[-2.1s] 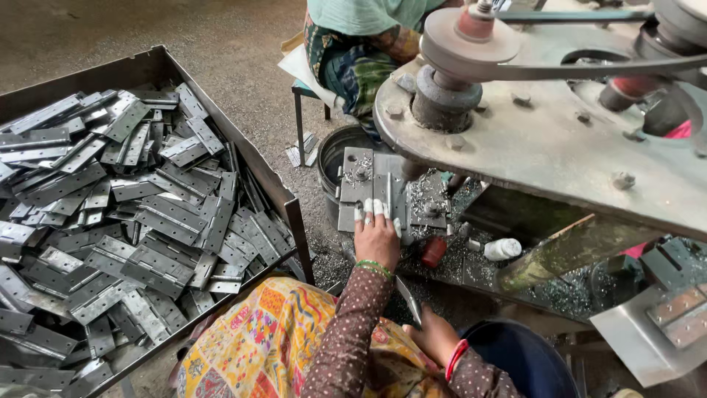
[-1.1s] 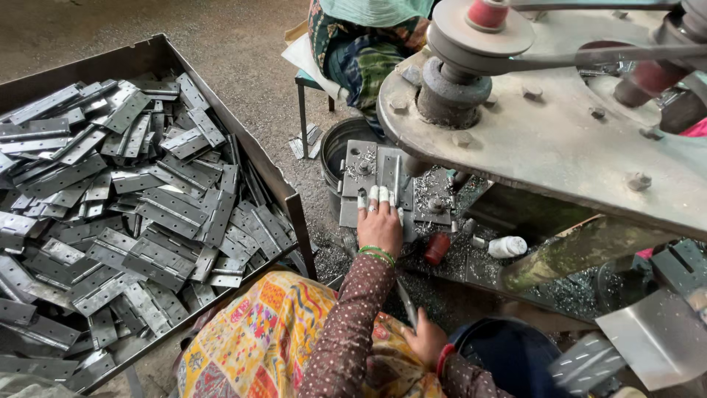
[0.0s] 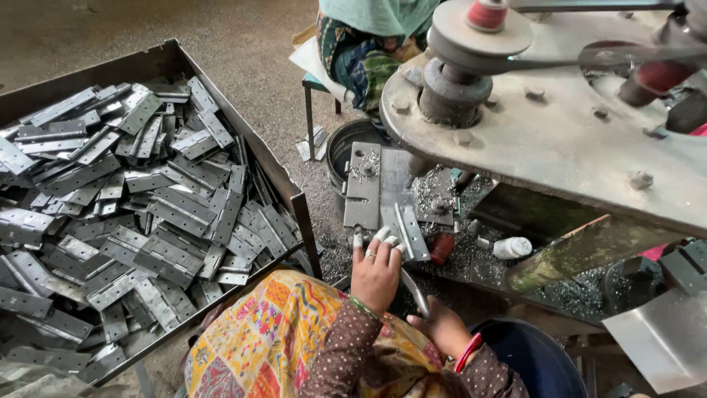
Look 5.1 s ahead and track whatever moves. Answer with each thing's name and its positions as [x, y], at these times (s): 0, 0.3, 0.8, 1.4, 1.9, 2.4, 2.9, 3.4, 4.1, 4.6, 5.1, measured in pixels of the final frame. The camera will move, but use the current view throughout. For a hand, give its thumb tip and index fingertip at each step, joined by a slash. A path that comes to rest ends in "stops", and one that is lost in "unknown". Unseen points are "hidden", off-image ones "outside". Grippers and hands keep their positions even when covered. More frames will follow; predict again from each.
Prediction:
steel hinge: [404, 233] [377, 215] [393, 229] [400, 218] [399, 216] [400, 206] [398, 194] [397, 196] [401, 186] [398, 171] [399, 168]
left hand: [397, 251]/[396, 244] [411, 219]/[408, 207] [400, 245]/[372, 226] [399, 233]/[391, 227] [404, 233]/[393, 215] [399, 224]/[394, 204] [398, 204]/[393, 196] [393, 220]/[389, 207] [400, 215]/[396, 204] [394, 203]/[391, 195] [315, 231]/[299, 223]

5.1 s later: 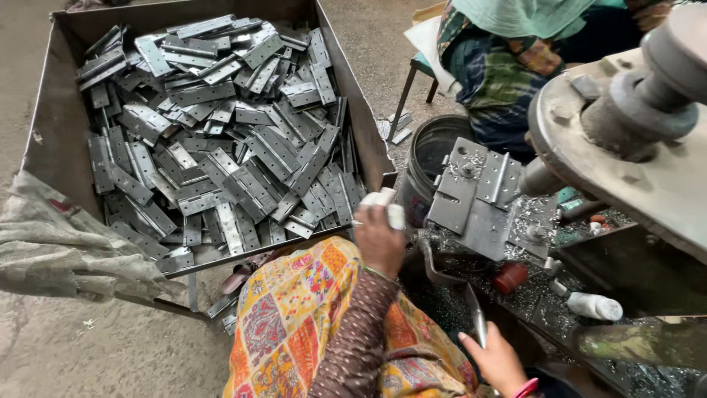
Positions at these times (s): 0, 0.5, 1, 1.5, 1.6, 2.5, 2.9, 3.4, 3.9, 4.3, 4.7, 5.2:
steel hinge: hidden [348, 186] [348, 190] [405, 193] [446, 202] [479, 223] [483, 205] [488, 190] [493, 181] [496, 181] [484, 258] [460, 213]
bent metal lever handle: [476, 313] [479, 317] [478, 316] [473, 318] [473, 315] [459, 321] [458, 319] [460, 317] [468, 313] [474, 313] [484, 313] [484, 316]
left hand: [397, 215]/[383, 202] [349, 188]/[340, 164] [353, 202]/[328, 185] [410, 208]/[385, 175] [449, 221]/[437, 188] [489, 250]/[483, 227] [488, 230]/[485, 210] [493, 226]/[486, 211] [489, 210]/[487, 203] [488, 220]/[487, 208] [485, 278]/[494, 264] [483, 243]/[479, 219]
right hand: [462, 338]/[480, 336] [463, 339]/[482, 333] [462, 337]/[479, 330] [461, 340]/[479, 336] [460, 337]/[478, 334] [448, 338]/[474, 326] [451, 340]/[467, 333] [451, 336]/[475, 325] [455, 338]/[476, 332] [466, 336]/[483, 328] [479, 328]/[496, 316] [477, 334]/[495, 320]

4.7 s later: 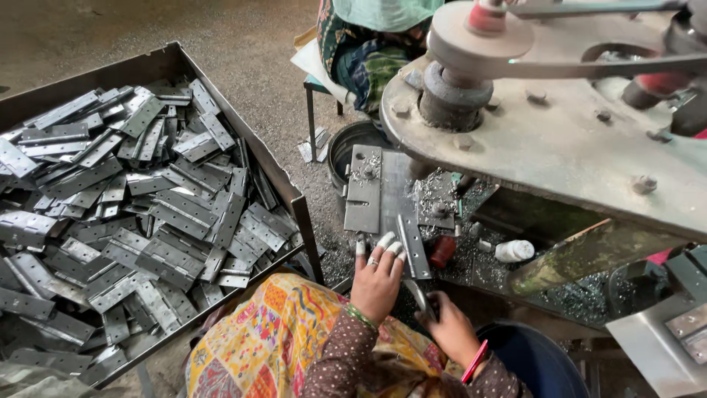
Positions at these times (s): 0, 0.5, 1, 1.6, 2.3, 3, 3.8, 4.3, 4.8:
steel hinge: [408, 248] [381, 213] [398, 212] [397, 198] [402, 191] [400, 172] stops
steel hinge: hidden hidden hidden hidden hidden hidden [269, 211] [266, 208] [387, 219]
bent metal lever handle: [419, 297] [419, 300] [412, 299] [409, 308] [410, 312] [410, 306] [425, 296] [421, 298] [416, 297]
left hand: [398, 267]/[400, 252] [395, 236]/[386, 215] [399, 238]/[391, 220] [394, 222]/[388, 208] [397, 223]/[392, 210] [388, 215]/[384, 202] [272, 209]/[284, 205] [263, 225]/[265, 210] [382, 240]/[368, 221]
right hand: [417, 313]/[430, 296] [417, 319]/[430, 300] [411, 326]/[429, 307] [408, 331]/[423, 315] [405, 335]/[422, 319] [405, 331]/[420, 316] [421, 323]/[436, 311] [414, 323]/[434, 314] [411, 324]/[432, 314]

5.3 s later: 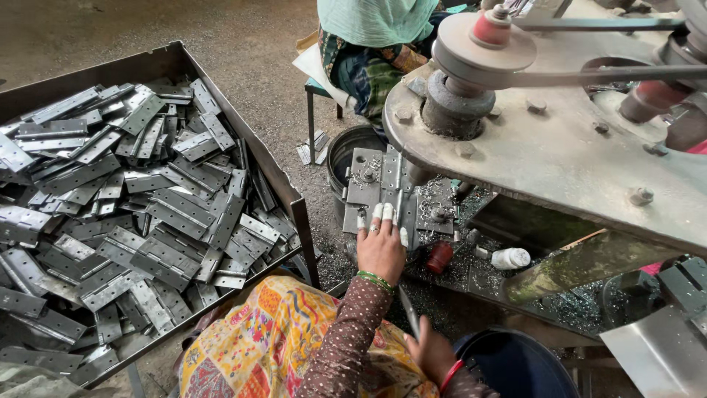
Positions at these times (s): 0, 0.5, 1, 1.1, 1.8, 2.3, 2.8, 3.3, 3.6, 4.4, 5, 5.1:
steel hinge: [399, 217] [396, 203] [400, 187] [401, 188] [403, 176] [404, 237] [377, 207] [404, 218] [400, 214] [401, 194] [399, 175] [399, 174]
bent metal lever handle: [409, 312] [410, 303] [412, 295] [410, 311] [410, 307] [415, 293] [413, 299] [416, 298] [409, 310] [415, 295] [415, 294] [411, 303]
left hand: [396, 238]/[390, 222] [395, 221]/[389, 208] [399, 215]/[393, 204] [400, 216]/[394, 208] [397, 206]/[393, 201] [395, 263]/[395, 248] [397, 231]/[394, 208] [409, 241]/[395, 224] [398, 238]/[392, 221] [399, 224]/[394, 213] [393, 208]/[392, 204] [394, 203]/[393, 198]
right hand: [406, 335]/[420, 326] [409, 330]/[427, 312] [410, 325]/[430, 311] [407, 334]/[423, 317] [406, 337]/[422, 319] [409, 322]/[426, 310] [408, 325]/[427, 316] [410, 327]/[429, 317] [405, 333]/[421, 316] [413, 327]/[431, 314] [412, 326]/[431, 317] [408, 327]/[423, 315]

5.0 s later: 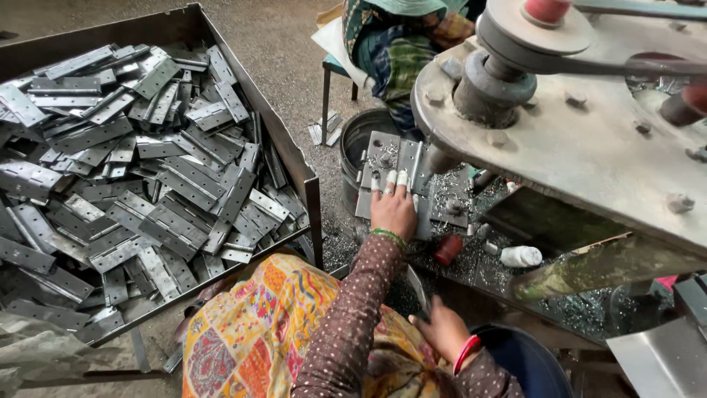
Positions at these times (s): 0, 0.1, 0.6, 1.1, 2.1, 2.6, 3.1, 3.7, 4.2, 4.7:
steel hinge: [236, 197] [236, 197] [236, 197] [229, 186] [404, 218] [412, 207] [408, 194] [412, 184] [416, 170] [413, 222]
bent metal lever handle: [419, 291] [414, 300] [429, 295] [428, 301] [421, 298] [409, 305] [411, 306] [408, 308] [410, 304] [422, 299]
left hand: [407, 204]/[405, 199] [407, 198]/[406, 193] [317, 211]/[307, 195] [242, 186]/[236, 179] [417, 239]/[398, 211] [410, 230]/[403, 213] [405, 215]/[400, 200] [406, 212]/[405, 200] [408, 193]/[406, 181] [407, 254]/[406, 234]
right hand: [414, 323]/[433, 315] [409, 323]/[425, 313] [421, 325]/[437, 316] [415, 322]/[431, 309] [411, 321]/[432, 310] [405, 327]/[423, 311] [407, 328]/[427, 308] [403, 329]/[418, 317] [408, 328]/[419, 320] [412, 319]/[430, 307]

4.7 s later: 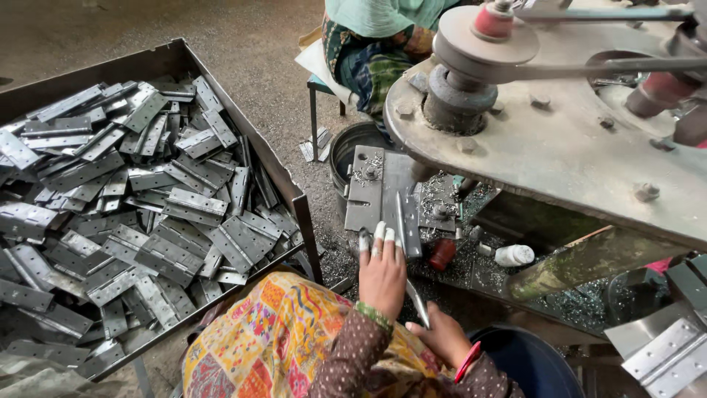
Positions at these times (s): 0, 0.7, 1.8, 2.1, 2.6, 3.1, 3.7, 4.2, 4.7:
steel hinge: [402, 226] [381, 202] [395, 196] [398, 198] [400, 186] [395, 175] stops
steel hinge: [236, 244] [236, 244] [236, 244] [236, 244] [236, 244] [236, 244] [235, 238] [239, 231] [399, 230]
left hand: [397, 258]/[395, 239] [387, 224]/[384, 201] [393, 224]/[389, 215] [396, 232]/[390, 221] [397, 228]/[393, 215] [392, 212]/[389, 204] [248, 240]/[219, 233] [250, 234]/[228, 223] [410, 252]/[395, 235]
right hand: [409, 322]/[426, 309] [406, 322]/[423, 314] [408, 327]/[430, 308] [405, 335]/[424, 314] [399, 332]/[422, 308] [402, 330]/[418, 315] [415, 328]/[431, 313] [415, 326]/[433, 316] [409, 327]/[428, 312]

